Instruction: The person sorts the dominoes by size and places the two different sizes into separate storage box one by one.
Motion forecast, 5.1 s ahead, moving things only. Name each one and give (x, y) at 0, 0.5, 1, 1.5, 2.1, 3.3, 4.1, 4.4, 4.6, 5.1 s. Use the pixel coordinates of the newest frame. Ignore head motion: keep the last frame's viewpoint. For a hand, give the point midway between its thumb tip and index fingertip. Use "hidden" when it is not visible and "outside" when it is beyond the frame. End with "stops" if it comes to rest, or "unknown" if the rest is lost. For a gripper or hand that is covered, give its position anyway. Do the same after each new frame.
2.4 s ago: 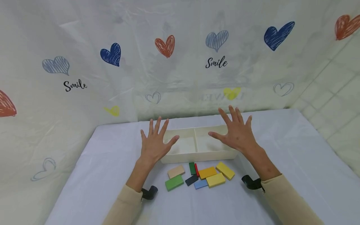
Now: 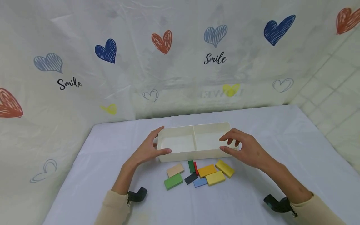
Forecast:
right hand: (226, 146) (227, 150) (228, 157) (229, 164) (228, 170) (228, 175) (228, 174) (227, 173) (227, 170) (226, 166)

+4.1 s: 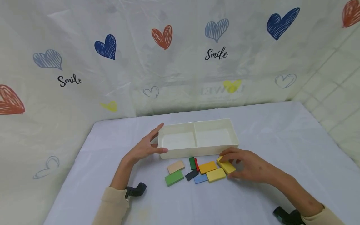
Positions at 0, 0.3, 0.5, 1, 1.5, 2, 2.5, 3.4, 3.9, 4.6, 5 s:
large yellow domino: (226, 165) (226, 164) (226, 163) (224, 160) (225, 156) (226, 152) (227, 146) (230, 138) (231, 137) stops
right hand: (229, 172) (228, 170) (228, 168) (227, 164) (228, 160) (228, 156) (230, 150) (233, 140) stops

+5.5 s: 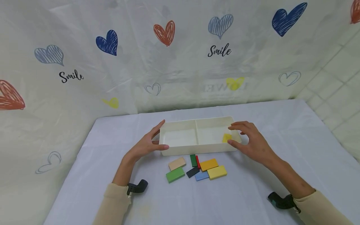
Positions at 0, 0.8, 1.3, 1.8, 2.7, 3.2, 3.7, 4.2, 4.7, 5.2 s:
right hand: (234, 136) (234, 138) (232, 141) (229, 146) (225, 152) (223, 157) (221, 159) (220, 163) (218, 166) (219, 169)

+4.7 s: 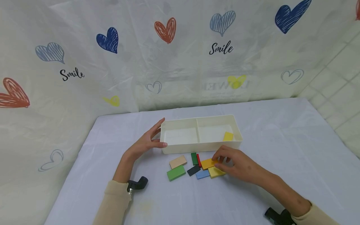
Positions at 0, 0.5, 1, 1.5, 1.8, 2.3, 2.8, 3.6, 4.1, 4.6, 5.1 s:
large yellow domino: (218, 171) (218, 171) (218, 171) (219, 171) (219, 173) (220, 173) (218, 170) (218, 164) (219, 161) (220, 156) (223, 152)
right hand: (219, 165) (220, 168) (222, 174) (223, 175) (223, 176) (222, 176) (221, 174) (221, 167) (221, 165) (223, 159) (224, 154)

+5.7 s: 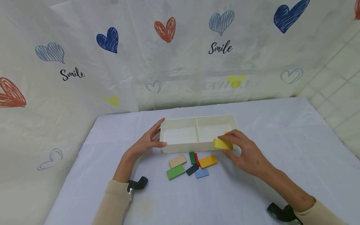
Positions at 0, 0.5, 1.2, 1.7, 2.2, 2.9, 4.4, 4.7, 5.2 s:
large yellow domino: (223, 144) (224, 140) (225, 138) (226, 134) (228, 130) (228, 129) (227, 124) (226, 124) (223, 129)
right hand: (226, 146) (228, 142) (228, 139) (229, 134) (231, 131) (231, 129) (230, 125) stops

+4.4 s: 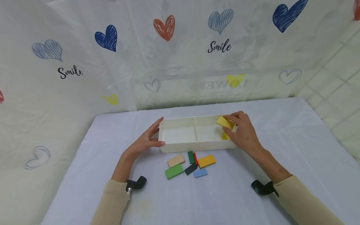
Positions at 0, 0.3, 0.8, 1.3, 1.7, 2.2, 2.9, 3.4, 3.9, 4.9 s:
right hand: (229, 123) (229, 123) (229, 124) (228, 127) (227, 130) (226, 131) (222, 136) (220, 139) (219, 143) (217, 150)

